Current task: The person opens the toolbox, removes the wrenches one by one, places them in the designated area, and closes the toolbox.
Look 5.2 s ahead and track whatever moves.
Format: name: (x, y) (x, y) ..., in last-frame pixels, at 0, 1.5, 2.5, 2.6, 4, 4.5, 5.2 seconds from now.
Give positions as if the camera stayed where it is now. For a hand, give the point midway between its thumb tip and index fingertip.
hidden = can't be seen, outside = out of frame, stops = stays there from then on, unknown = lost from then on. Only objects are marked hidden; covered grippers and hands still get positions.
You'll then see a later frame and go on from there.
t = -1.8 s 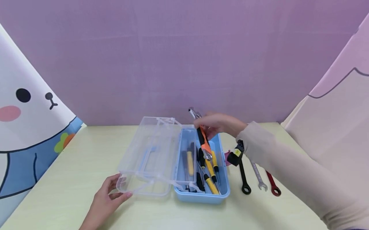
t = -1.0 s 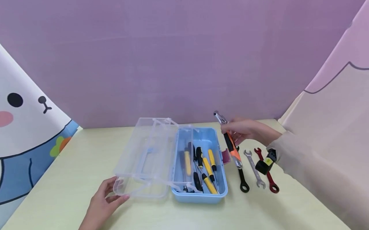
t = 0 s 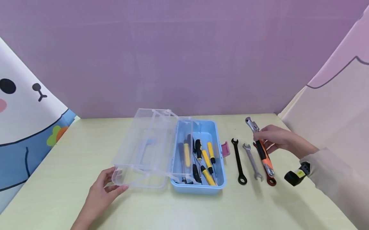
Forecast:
adjustable wrench with orange and black handle: (260, 147) (282, 164) stops
right hand: (254, 142) (278, 159) (276, 160) (276, 160) (268, 150) (249, 142) (231, 143)

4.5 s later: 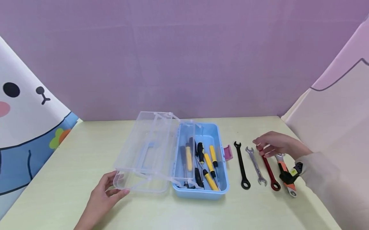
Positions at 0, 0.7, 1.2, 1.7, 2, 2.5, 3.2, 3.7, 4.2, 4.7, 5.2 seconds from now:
clear toolbox lid with blue handle: (145, 153) (145, 153) (145, 153) (145, 153) (145, 153) (145, 153) (145, 154) (145, 153) (144, 151) (144, 150) (145, 146)
left hand: (121, 181) (122, 181) (121, 182) (122, 182) (122, 182) (121, 183) (123, 182) (122, 179) (119, 176) (119, 172) (122, 167)
right hand: (252, 145) (234, 146) (226, 150) (226, 152) (225, 154) stops

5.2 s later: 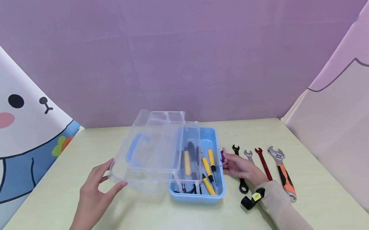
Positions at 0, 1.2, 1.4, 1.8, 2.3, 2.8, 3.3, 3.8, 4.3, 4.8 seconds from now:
clear toolbox lid with blue handle: (141, 151) (149, 141) (152, 141) (153, 141) (161, 140) (167, 140) (179, 142) (187, 146) (193, 152) (196, 156)
left hand: (119, 172) (140, 163) (144, 162) (148, 161) (156, 158) (160, 156) (180, 158) (193, 164) (209, 175) (215, 182)

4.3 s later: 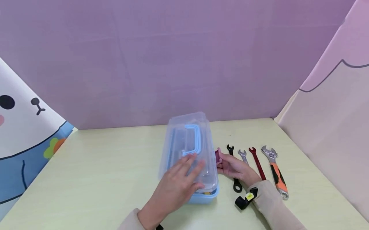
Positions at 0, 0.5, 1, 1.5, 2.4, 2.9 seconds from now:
left hand: (204, 175) (210, 181) stops

